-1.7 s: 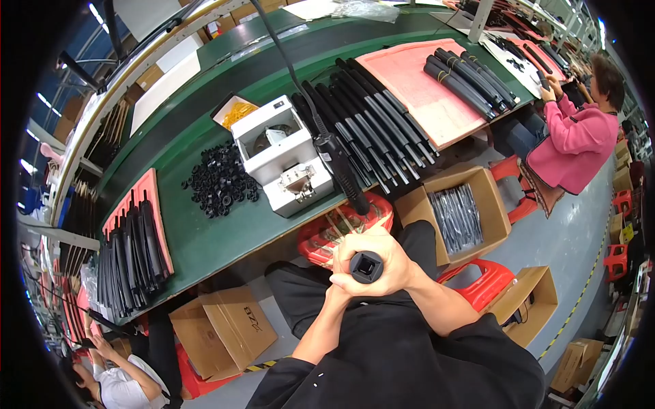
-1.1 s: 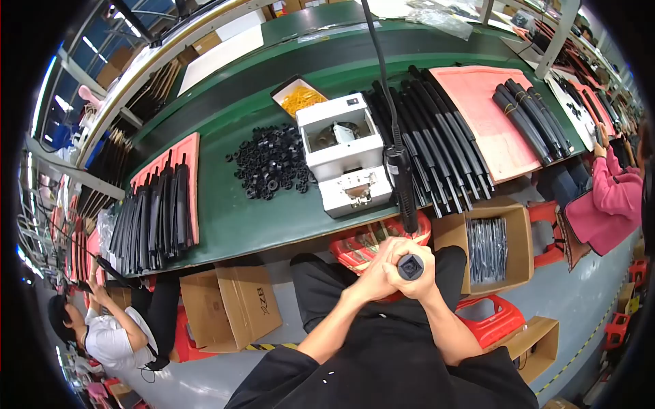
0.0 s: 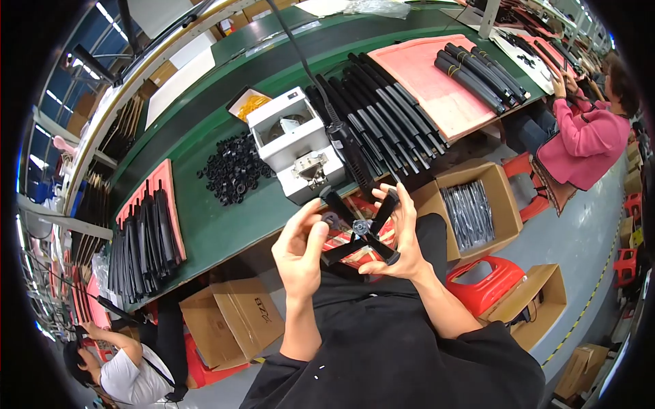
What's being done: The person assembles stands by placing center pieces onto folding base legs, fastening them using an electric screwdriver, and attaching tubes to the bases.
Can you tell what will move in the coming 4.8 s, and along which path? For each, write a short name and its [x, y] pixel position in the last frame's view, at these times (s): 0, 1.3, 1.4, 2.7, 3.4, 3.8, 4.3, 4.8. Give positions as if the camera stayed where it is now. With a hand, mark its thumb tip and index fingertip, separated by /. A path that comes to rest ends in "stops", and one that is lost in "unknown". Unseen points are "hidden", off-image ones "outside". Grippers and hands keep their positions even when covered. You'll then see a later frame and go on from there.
round black center cap: [329, 220] [350, 224] [348, 225] [346, 226] [357, 230] [358, 230] [359, 233] [359, 236]
left hand: [320, 224]/[320, 208] [346, 230]/[347, 216] [345, 229]/[346, 215] [353, 234]/[351, 214] [357, 243]/[354, 214] [359, 243]/[361, 221] unknown
right hand: [355, 271]/[390, 186] [373, 231]/[362, 220] [372, 232]/[362, 221] [371, 230]/[363, 222] [372, 231]/[363, 221] [372, 231]/[363, 221] [397, 217]/[389, 202] [344, 165]/[341, 151]

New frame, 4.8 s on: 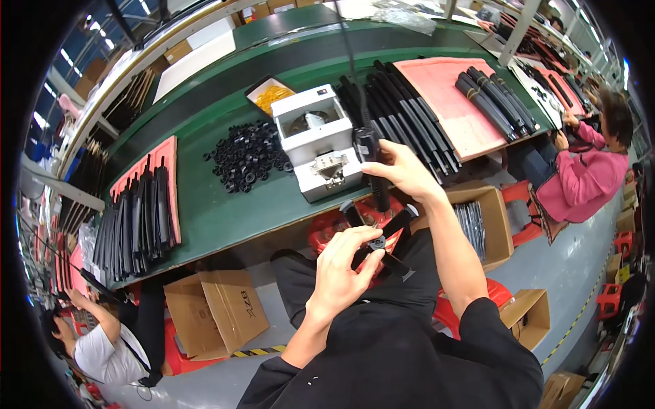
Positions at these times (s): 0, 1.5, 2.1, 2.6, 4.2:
corded electric screwdriver: [372, 166] [326, 127] [405, 179] [403, 195] [342, 130]
right hand: [367, 169]/[364, 156] [297, 120]/[297, 130] [417, 182]/[371, 169] [376, 211]/[369, 189] [317, 124]/[311, 127]

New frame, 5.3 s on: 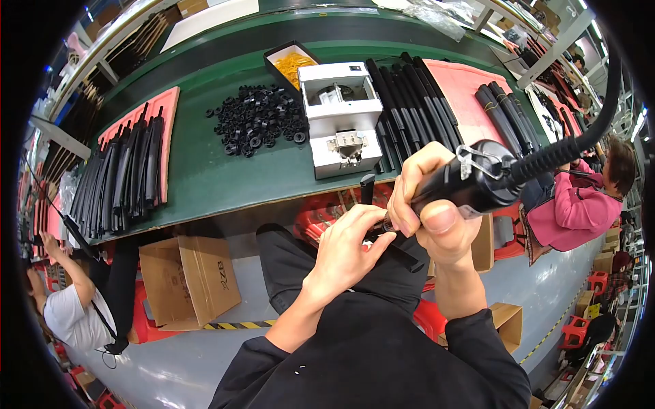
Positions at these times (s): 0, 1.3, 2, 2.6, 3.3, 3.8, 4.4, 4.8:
black folding stand with tube: [387, 231] [377, 239] [340, 299] [78, 175] [109, 174] hidden hidden hidden
round black center cap: [387, 226] [378, 243] hidden hidden hidden hidden hidden hidden
corded electric screwdriver: [453, 186] [396, 156] stops
black four-legged folding base: [499, 121] [499, 121] [499, 121] [499, 121] [499, 121] [501, 121] [448, 185] [336, 231]
yellow rubber band: hidden hidden hidden hidden [494, 108] [494, 107] [453, 176] [289, 175]
left hand: [386, 238]/[385, 217] [376, 259]/[379, 233] [311, 316]/[304, 290] [83, 222]/[72, 210] [90, 176]/[80, 161] [476, 264]/[494, 241] [442, 223]/[434, 185] [299, 151]/[303, 137]
right hand: [418, 209]/[409, 183] [416, 163]/[418, 144] [361, 315]/[360, 289] [362, 276]/[368, 250] [415, 225]/[414, 223] [507, 142]/[515, 139] [430, 249]/[435, 222] [366, 279]/[345, 280]

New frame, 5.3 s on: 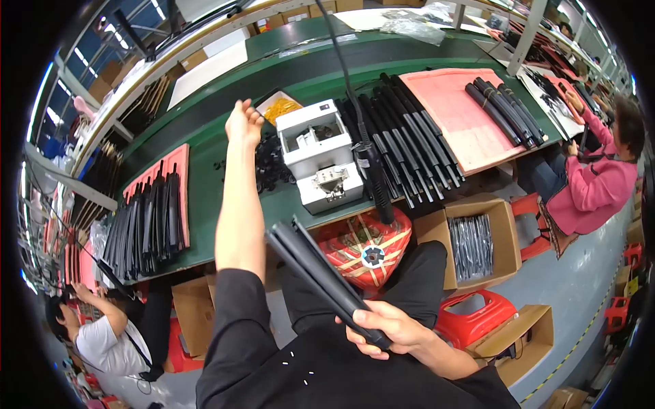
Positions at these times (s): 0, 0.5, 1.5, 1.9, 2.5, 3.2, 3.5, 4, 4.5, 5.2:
black four-legged folding base: [325, 281] [418, 197] [245, 255] [259, 254] [282, 260] [303, 265] [313, 265] [318, 269] [318, 275] [330, 276]
black telescopic tube: hidden hidden [428, 126] [482, 109] [296, 296] [419, 246] [403, 238] [351, 237] [353, 231] [357, 250]
left hand: [236, 101]/[248, 100] [283, 202]/[298, 199] [273, 248]/[262, 249] [290, 254]/[277, 250] [308, 250]/[293, 249] [332, 255]/[315, 252] [341, 258]/[328, 246] [346, 263]/[334, 247] [350, 266]/[335, 246] [355, 273]/[341, 253]
right hand: [357, 313]/[340, 320] [386, 289]/[376, 261] [430, 134]/[442, 137] [481, 160]/[472, 149] [353, 325]/[335, 298] [352, 272]/[351, 235] [330, 274]/[318, 246] [329, 276]/[309, 258] [331, 280]/[316, 262] [342, 287]/[333, 272]

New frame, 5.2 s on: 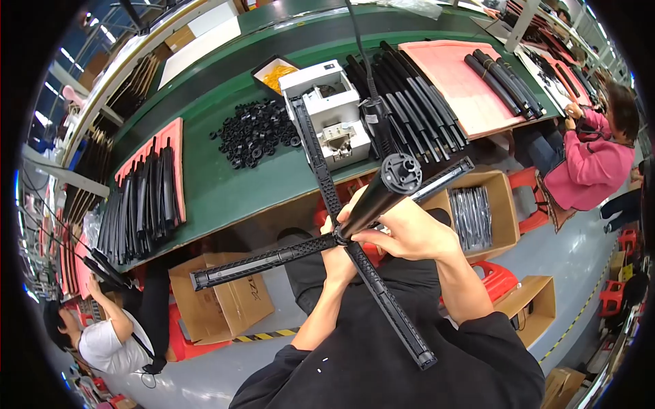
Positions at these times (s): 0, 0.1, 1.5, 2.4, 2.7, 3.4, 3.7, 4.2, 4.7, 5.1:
black four-legged folding base: [342, 235] [342, 235] [346, 238] [340, 238] [333, 241] [371, 253] [387, 255] [449, 301] [447, 223] [430, 203]
black telescopic tube: [375, 201] [372, 197] [373, 209] [364, 215] [346, 229] hidden hidden hidden hidden hidden
left hand: [366, 233]/[350, 213] [367, 233]/[351, 213] [370, 236]/[354, 222] [363, 232]/[346, 212] [357, 234]/[338, 223] [348, 294]/[352, 267] [346, 292]/[350, 271] [410, 298]/[411, 290] [420, 231]/[417, 208] [412, 221]/[406, 199]
right hand: [359, 242]/[349, 226] [360, 239]/[351, 224] [384, 218]/[385, 178] [376, 227]/[363, 193] [385, 264]/[373, 232] [368, 286]/[362, 258] [366, 289]/[360, 262] [539, 357]/[529, 334] [490, 264]/[494, 215] [444, 230]/[446, 174]

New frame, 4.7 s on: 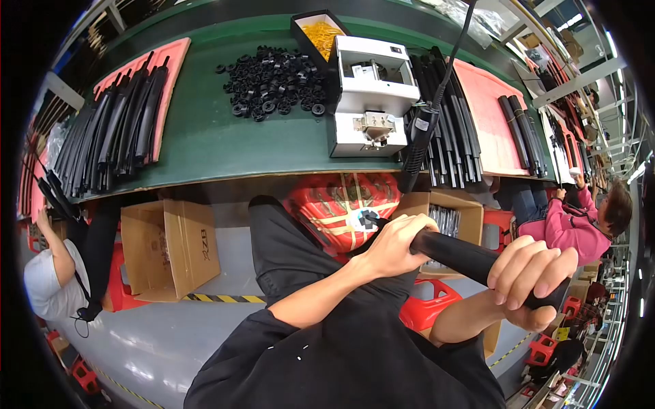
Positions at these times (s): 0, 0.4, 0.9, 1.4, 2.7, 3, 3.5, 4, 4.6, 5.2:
black four-legged folding base: [481, 266] [471, 241] [449, 232] [414, 240] [416, 232] [401, 227] [397, 211] [417, 218] stops
round black center cap: hidden hidden hidden hidden hidden hidden [380, 172] [418, 237] [418, 257] [423, 216]
left hand: [426, 252]/[434, 231] [420, 239]/[425, 217] [430, 240]/[432, 204] [406, 242]/[409, 214] [306, 132]/[308, 118] [293, 115]/[292, 104] [377, 177]/[381, 166] [412, 233]/[418, 222] [412, 265]/[413, 244] [423, 248]/[413, 194]
right hand: [543, 326]/[547, 286] [522, 292]/[530, 241] [417, 248]/[440, 201] [386, 247]/[405, 213] [391, 227]/[404, 223] [379, 227]/[395, 217] [375, 248]/[415, 204] [419, 259]/[459, 229] [420, 275]/[438, 253] [424, 230]/[427, 210]

